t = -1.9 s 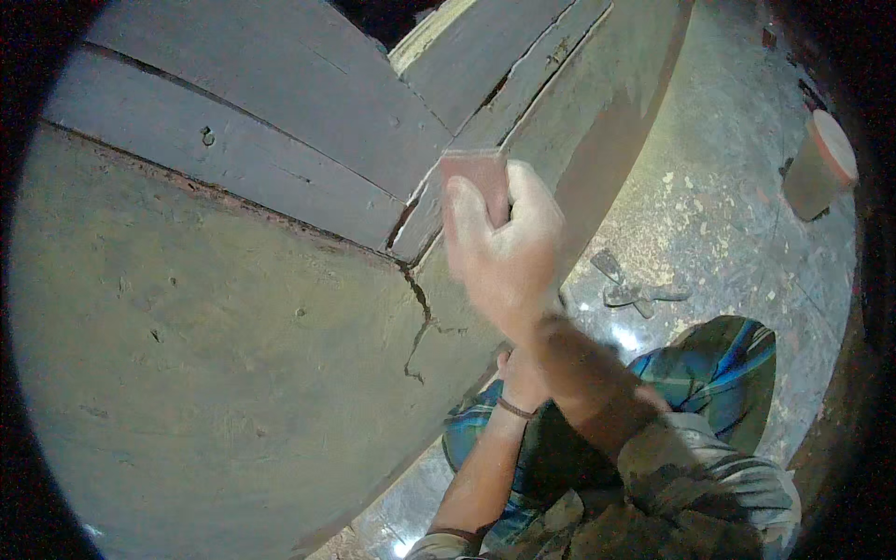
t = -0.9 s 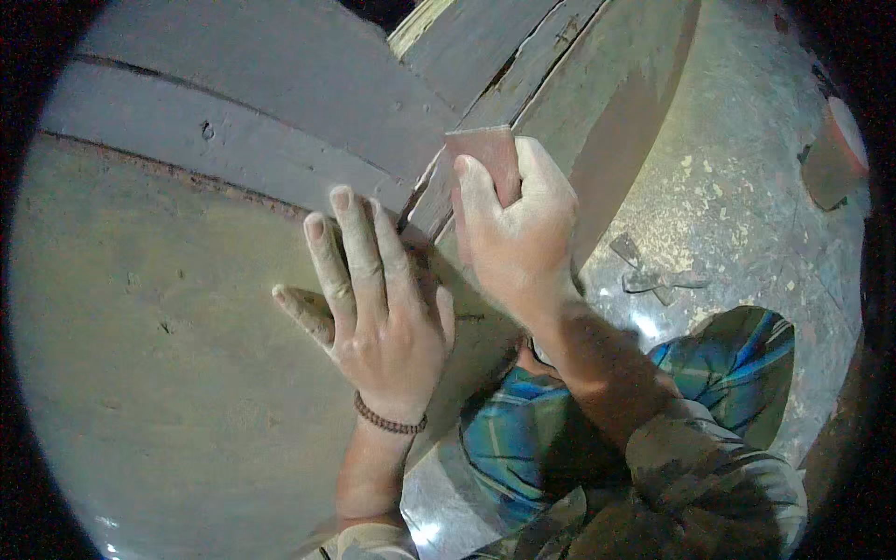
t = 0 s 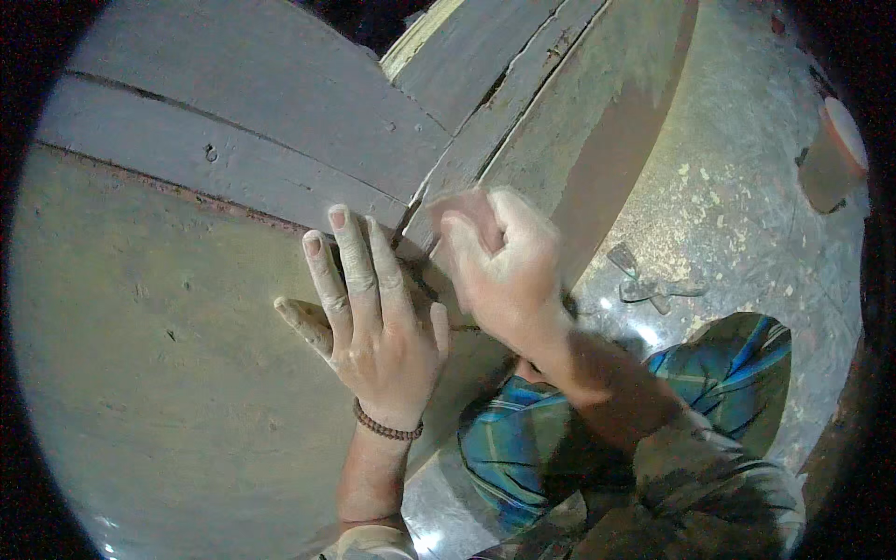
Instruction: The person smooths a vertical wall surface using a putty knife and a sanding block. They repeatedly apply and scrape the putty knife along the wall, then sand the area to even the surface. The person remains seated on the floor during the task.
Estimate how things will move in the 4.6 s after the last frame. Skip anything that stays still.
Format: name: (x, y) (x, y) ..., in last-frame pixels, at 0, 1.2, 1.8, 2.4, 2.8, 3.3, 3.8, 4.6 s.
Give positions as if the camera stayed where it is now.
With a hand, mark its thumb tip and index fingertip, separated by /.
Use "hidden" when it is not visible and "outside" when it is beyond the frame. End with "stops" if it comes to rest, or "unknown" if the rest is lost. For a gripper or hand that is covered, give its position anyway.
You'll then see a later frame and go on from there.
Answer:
reddish-brown sanding block: (466, 221) (465, 202) (446, 251) (509, 170) (569, 102) (563, 84) (599, 29) (614, 14)
left hand: (417, 290)/(372, 222) (413, 296)/(367, 224) (382, 311)/(304, 239) (358, 293)/(280, 244) (369, 298)/(287, 248) (368, 288)/(292, 239) (414, 280)/(342, 219) (471, 303)/(417, 243)
right hand: (455, 206)/(462, 199) (459, 178)/(466, 172) (443, 198)/(455, 190) (497, 143)/(505, 144) (545, 75)/(552, 83) (553, 59)/(558, 65) (581, 35)/(583, 38) (584, 16)/(585, 23)

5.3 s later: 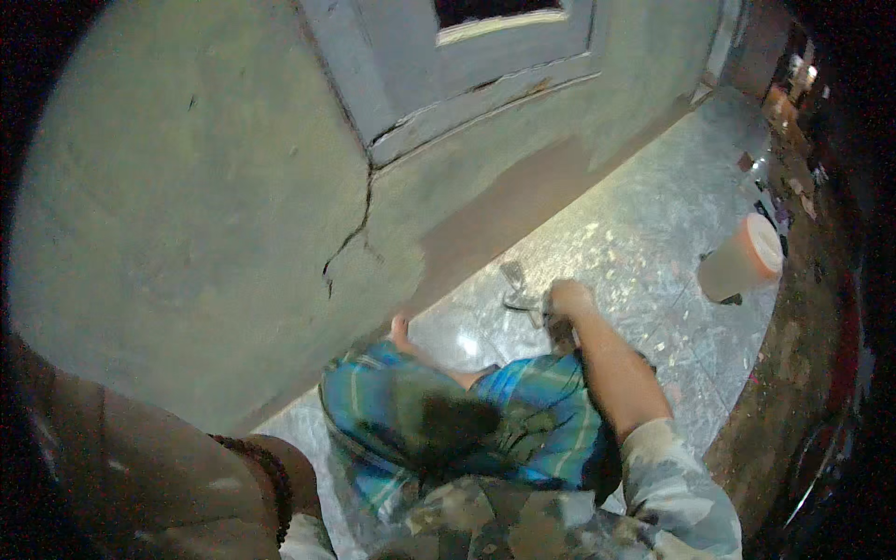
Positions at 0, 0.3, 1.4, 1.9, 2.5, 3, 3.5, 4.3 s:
reddish-brown sanding block: (589, 251) (583, 292) (570, 298) stops
putty knife with pale handle: (539, 302) (539, 302) (390, 310) (395, 309) (407, 301) (470, 299) (562, 277) (439, 311)
right hand: (552, 301)/(555, 298) (540, 305)/(542, 298) (375, 316)/(405, 262) (389, 307)/(412, 258) (398, 295)/(425, 245) (469, 310)/(491, 272) (561, 281)/(576, 253) (420, 315)/(445, 269)

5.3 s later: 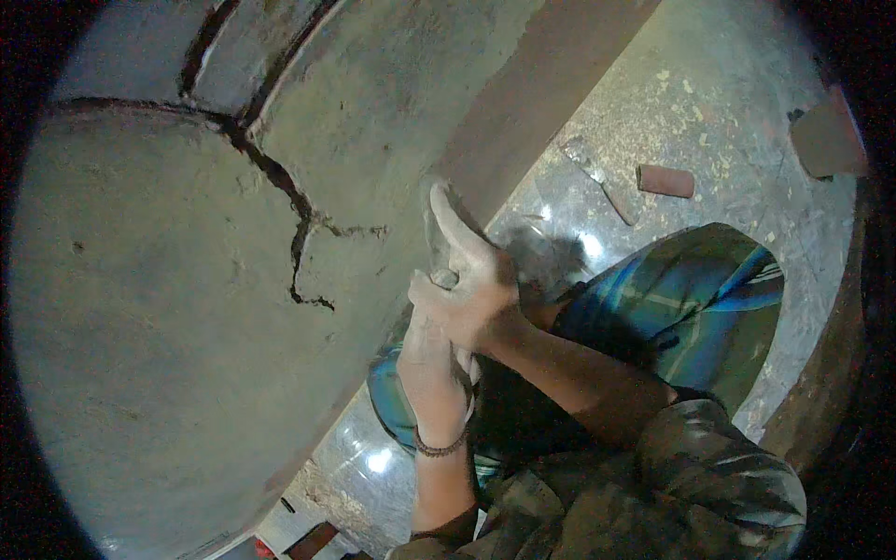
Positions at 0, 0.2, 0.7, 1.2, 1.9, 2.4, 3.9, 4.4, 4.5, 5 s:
putty knife with pale handle: (441, 273) (442, 271) (442, 268) (441, 270) (460, 226) (457, 235) (471, 199) (471, 206) (473, 194) (480, 186)
left hand: (444, 334)/(435, 301) (438, 326)/(440, 299) (433, 311)/(443, 290) (443, 316)/(447, 289) (462, 289)/(461, 258) (483, 287)/(475, 251) (480, 241)/(489, 226) (489, 249)/(493, 226) (492, 251)/(493, 227) (491, 238)/(494, 218)
right hand: (429, 273)/(448, 189) (427, 271)/(448, 187) (428, 261)/(445, 181) (428, 271)/(442, 199) (443, 228)/(467, 145) (435, 229)/(453, 148) (464, 194)/(479, 115) (460, 191)/(482, 110) (465, 188)/(490, 108) (463, 182)/(485, 110)

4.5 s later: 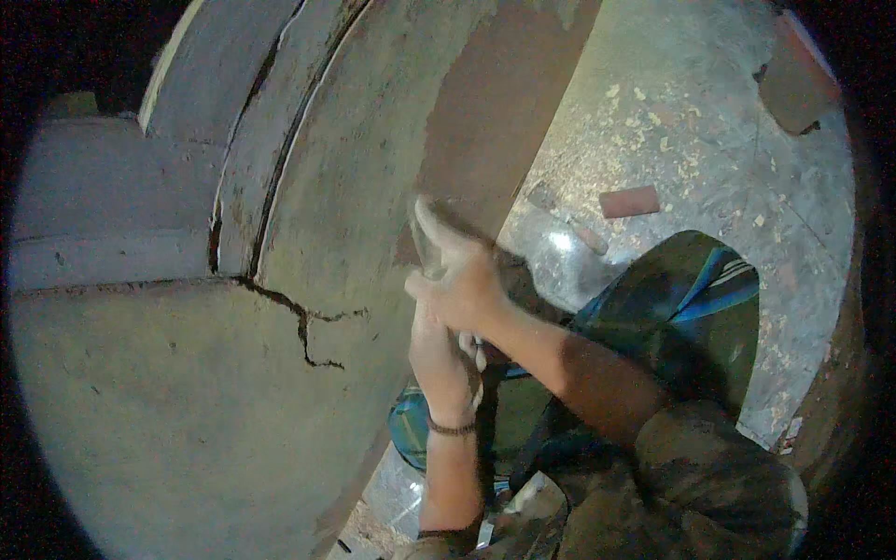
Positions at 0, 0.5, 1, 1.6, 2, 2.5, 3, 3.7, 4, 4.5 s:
putty knife with pale handle: (431, 270) (438, 262) (483, 249) (562, 287) (483, 285) (448, 309) (437, 304) (435, 308) (435, 300) (430, 309)
left hand: (455, 312)/(457, 291) (453, 302)/(459, 282) (482, 292)/(483, 268) (555, 302)/(554, 286) (480, 339)/(477, 300) (481, 352)/(455, 340) (453, 353)/(439, 326) (447, 346)/(442, 325) (453, 344)/(445, 323) (445, 337)/(447, 321)
right hand: (423, 267)/(431, 197) (421, 263)/(432, 197) (468, 251)/(470, 192) (546, 267)/(557, 219) (463, 296)/(457, 231) (432, 319)/(431, 252) (427, 328)/(431, 265) (430, 303)/(430, 237) (429, 303)/(430, 235) (421, 300)/(422, 233)

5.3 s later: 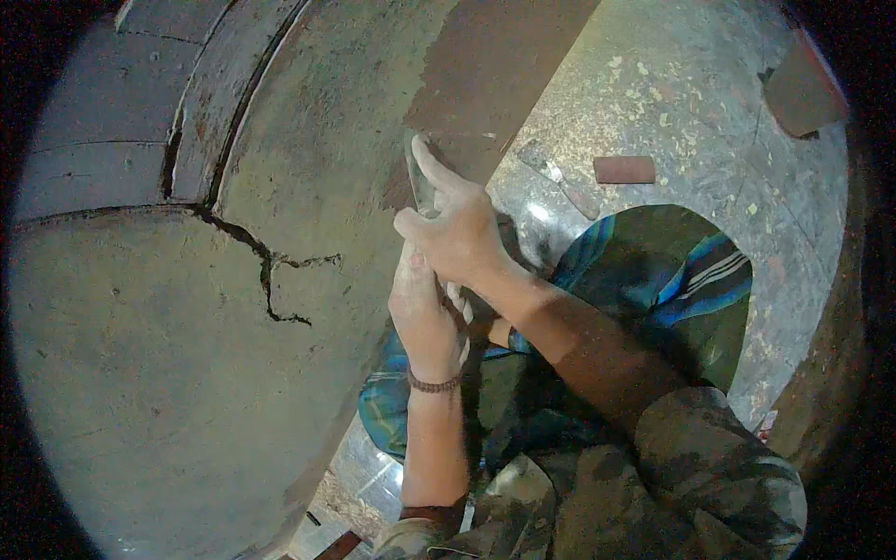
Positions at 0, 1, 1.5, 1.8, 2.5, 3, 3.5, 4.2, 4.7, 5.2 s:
putty knife with pale handle: (424, 209) (423, 209) (471, 159) (481, 226) (551, 393) (529, 442) (498, 423) (533, 222) (412, 278) (412, 274)
left hand: (448, 279)/(433, 253) (431, 241)/(441, 222) (496, 317)/(489, 300) (516, 345)/(492, 329) (389, 275)/(393, 269) (504, 257)/(478, 206) (380, 244)/(368, 235) (473, 272)/(464, 262) (406, 319)/(420, 285) (405, 320)/(402, 292)
right hand: (405, 229)/(417, 159) (413, 202)/(422, 129) (451, 149)/(471, 72) (455, 220)/(467, 100) (501, 424)/(592, 144) (480, 477)/(581, 212) (442, 449)/(499, 190) (492, 217)/(521, 100) (402, 277)/(411, 209) (398, 281)/(408, 209)

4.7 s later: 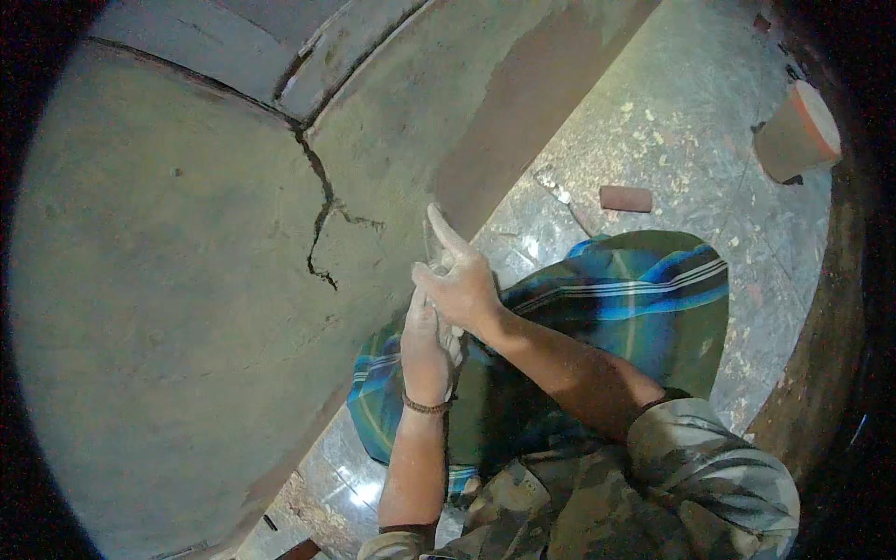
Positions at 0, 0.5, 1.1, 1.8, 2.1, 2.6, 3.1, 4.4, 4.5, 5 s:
putty knife with pale handle: (435, 265) (435, 261) (438, 254) (448, 213) (450, 209) (457, 205) (475, 161) (499, 115) (494, 129) (526, 79)
left hand: (427, 300)/(439, 274) (426, 301)/(421, 278) (435, 287)/(427, 266) (451, 265)/(447, 244) (456, 264)/(446, 236) (471, 242)/(463, 215) (487, 214)/(476, 189) (512, 162)/(505, 135) (517, 155)/(510, 132) (530, 129)/(524, 112)
right hand: (425, 263)/(442, 203) (422, 265)/(439, 203) (434, 238)/(448, 171) (438, 225)/(452, 172) (440, 215)/(459, 161) (445, 196)/(463, 140) (454, 178)/(470, 127) (476, 119)/(500, 74) (480, 119)/(502, 69) (506, 96)/(519, 58)

